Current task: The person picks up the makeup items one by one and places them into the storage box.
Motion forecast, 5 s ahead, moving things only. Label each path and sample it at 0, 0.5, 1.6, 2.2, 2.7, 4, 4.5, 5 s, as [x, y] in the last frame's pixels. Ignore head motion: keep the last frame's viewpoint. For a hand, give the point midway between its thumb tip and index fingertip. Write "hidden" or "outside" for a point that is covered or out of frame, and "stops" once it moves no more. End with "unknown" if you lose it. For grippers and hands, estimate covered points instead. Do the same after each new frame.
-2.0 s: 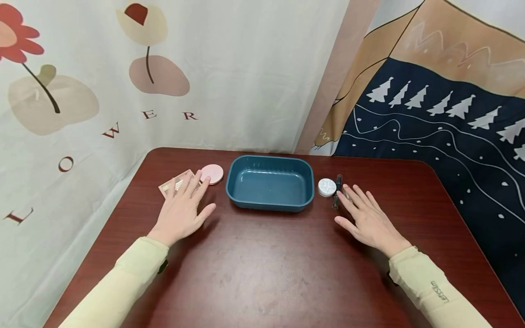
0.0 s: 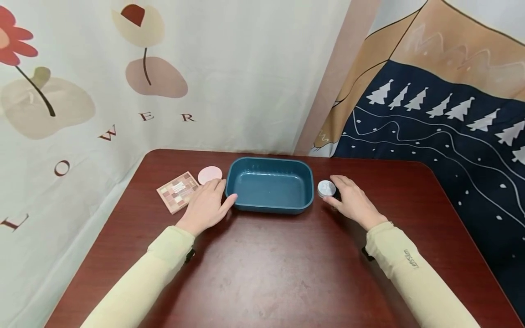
white round compact: [326, 189] [326, 188] [324, 189] [323, 188] [324, 188] [321, 180] [313, 182] [304, 184]
right hand: [322, 187] [318, 188] [318, 189] [317, 190] [317, 189] [314, 179] [306, 180] [294, 185]

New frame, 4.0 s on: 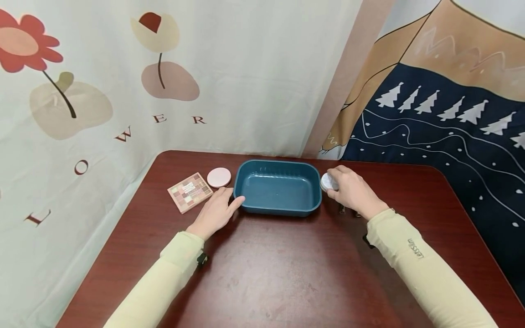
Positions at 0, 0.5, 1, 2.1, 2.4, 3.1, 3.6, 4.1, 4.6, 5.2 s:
white round compact: [329, 182] [321, 183] [312, 186] [302, 196] stops
right hand: [322, 181] [314, 182] [302, 187] [291, 196] [290, 198] [289, 201] [290, 201] [291, 199] [292, 194] [310, 184]

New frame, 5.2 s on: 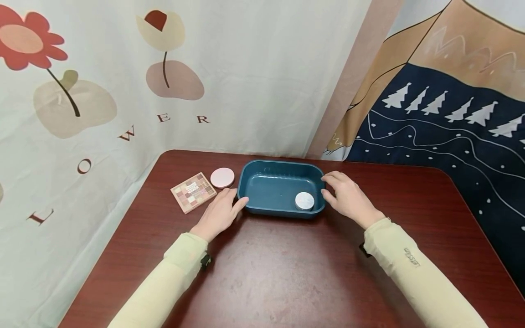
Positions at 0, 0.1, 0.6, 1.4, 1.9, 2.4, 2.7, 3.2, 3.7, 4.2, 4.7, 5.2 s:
silver lipstick tube: [361, 201] [361, 201] [361, 201] [361, 201] [361, 201] [360, 204] [359, 204] [359, 203] [361, 199] [355, 191] [348, 188] [343, 185]
right hand: [315, 185] [318, 185] [334, 185] [348, 192] [353, 194] [354, 201] [353, 203] [354, 202] [355, 197] [350, 190] [344, 187] [338, 184]

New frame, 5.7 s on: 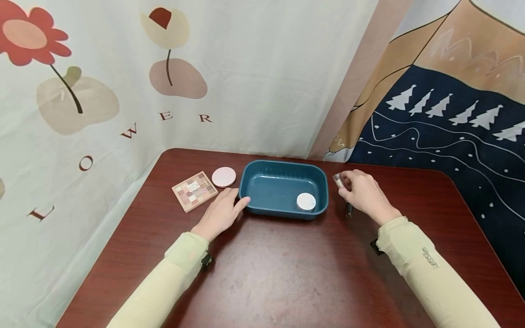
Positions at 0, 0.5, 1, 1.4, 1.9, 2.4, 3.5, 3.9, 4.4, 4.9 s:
silver lipstick tube: [340, 184] [335, 181] [331, 179] [326, 178] [322, 176] [317, 175] [306, 178] [305, 182] [301, 187] [301, 190]
right hand: [335, 182] [330, 180] [324, 179] [320, 176] [316, 176] [310, 174] [298, 179] [294, 180] [292, 185] [292, 187]

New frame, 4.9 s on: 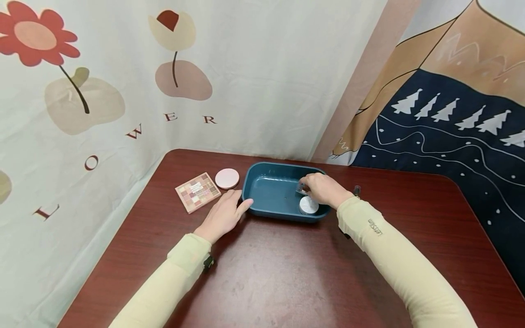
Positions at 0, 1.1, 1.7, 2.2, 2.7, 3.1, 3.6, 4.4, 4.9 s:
black makeup pen: [357, 191] [357, 191] [357, 191] [357, 191] [357, 191] [357, 191] [357, 191] [357, 191] [355, 205]
right hand: [296, 190] [298, 189] [301, 188] [308, 181] [319, 179] [331, 178] [342, 180] [348, 189] [349, 193]

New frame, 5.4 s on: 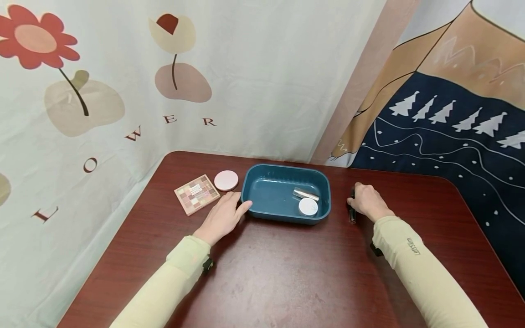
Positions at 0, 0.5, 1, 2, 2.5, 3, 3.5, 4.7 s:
black makeup pen: [352, 206] [354, 205] [356, 204] [349, 189] [345, 182] [341, 178] [334, 175] [316, 168]
right hand: [347, 197] [347, 198] [348, 197] [343, 186] [341, 178] [338, 176] [333, 175] [315, 169]

